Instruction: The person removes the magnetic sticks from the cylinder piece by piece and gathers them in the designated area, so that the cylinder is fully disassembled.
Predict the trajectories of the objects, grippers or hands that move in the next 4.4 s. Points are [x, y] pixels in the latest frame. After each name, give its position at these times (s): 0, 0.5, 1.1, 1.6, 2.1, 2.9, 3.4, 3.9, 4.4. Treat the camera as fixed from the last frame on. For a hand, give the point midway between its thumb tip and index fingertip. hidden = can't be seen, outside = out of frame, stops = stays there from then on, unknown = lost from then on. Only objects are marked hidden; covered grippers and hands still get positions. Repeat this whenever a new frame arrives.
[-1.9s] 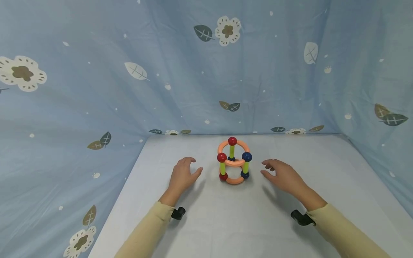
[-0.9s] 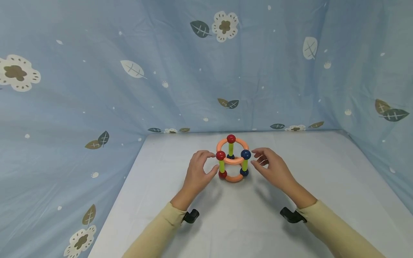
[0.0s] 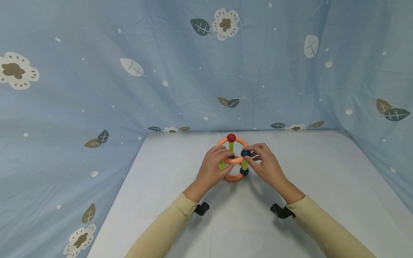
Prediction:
left hand: [234, 161] [236, 163] [236, 163] [235, 163] [235, 163] [229, 156] [214, 157] [212, 168] [216, 173]
right hand: [243, 155] [243, 155] [243, 155] [243, 155] [243, 154] [246, 153] [251, 156] [250, 166] [247, 172]

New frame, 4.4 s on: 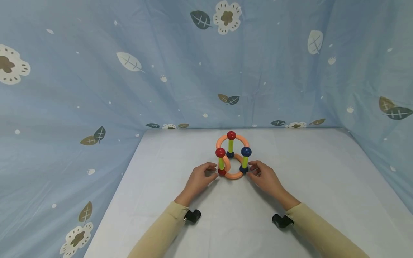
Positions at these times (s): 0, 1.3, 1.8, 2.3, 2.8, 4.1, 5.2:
curved orange magnetic stick: [227, 163] [237, 166] [242, 168] stops
curved orange magnetic stick: [221, 140] [219, 150] [220, 156] stops
red magnetic ball: [220, 152] [226, 160] [232, 163] stops
straight lime green magnetic stick: [221, 163] [228, 171] [233, 174] stops
left hand: [216, 171] [225, 180] [230, 182] [231, 182] [232, 182] [221, 178] [219, 161]

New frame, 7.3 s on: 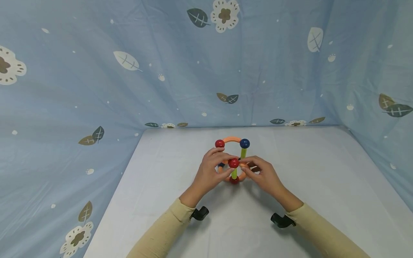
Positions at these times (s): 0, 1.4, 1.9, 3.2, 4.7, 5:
curved orange magnetic stick: [245, 166] [273, 165] [282, 163] [285, 165] hidden hidden
left hand: [235, 164] [234, 164] [234, 164] [235, 165] [226, 160] [223, 160]
right hand: [240, 167] [271, 164] [278, 163] [282, 164] [269, 166] [261, 167]

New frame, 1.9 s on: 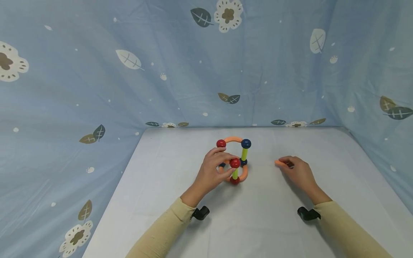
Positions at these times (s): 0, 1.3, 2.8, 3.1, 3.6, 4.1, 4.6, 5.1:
left hand: [236, 165] [236, 165] [227, 160] [224, 160] [225, 161] [226, 163] stops
right hand: [279, 164] [282, 164] [270, 167] [262, 167] [249, 164] [235, 164] [233, 166] [234, 167]

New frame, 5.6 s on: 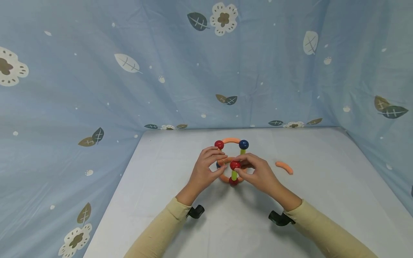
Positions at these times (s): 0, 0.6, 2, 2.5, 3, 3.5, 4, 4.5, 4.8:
red magnetic ball: [235, 166] [235, 165] [235, 163] [236, 163] [235, 163] [236, 163] [242, 164] [252, 163] [256, 157]
left hand: [226, 163] [225, 163] [227, 174] [232, 177] stops
right hand: [234, 167] [234, 167] [234, 165] [234, 165] [234, 165] [235, 164] [241, 165] [251, 164] [255, 157]

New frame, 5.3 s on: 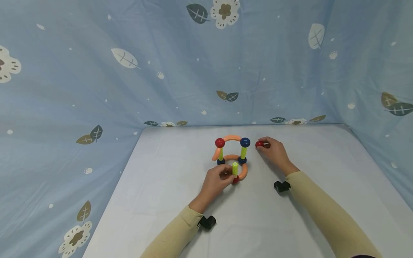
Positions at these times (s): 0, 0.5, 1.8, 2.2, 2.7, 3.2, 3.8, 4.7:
right hand: [259, 144] [259, 143] [263, 152] [259, 160] [250, 168] [237, 174] stops

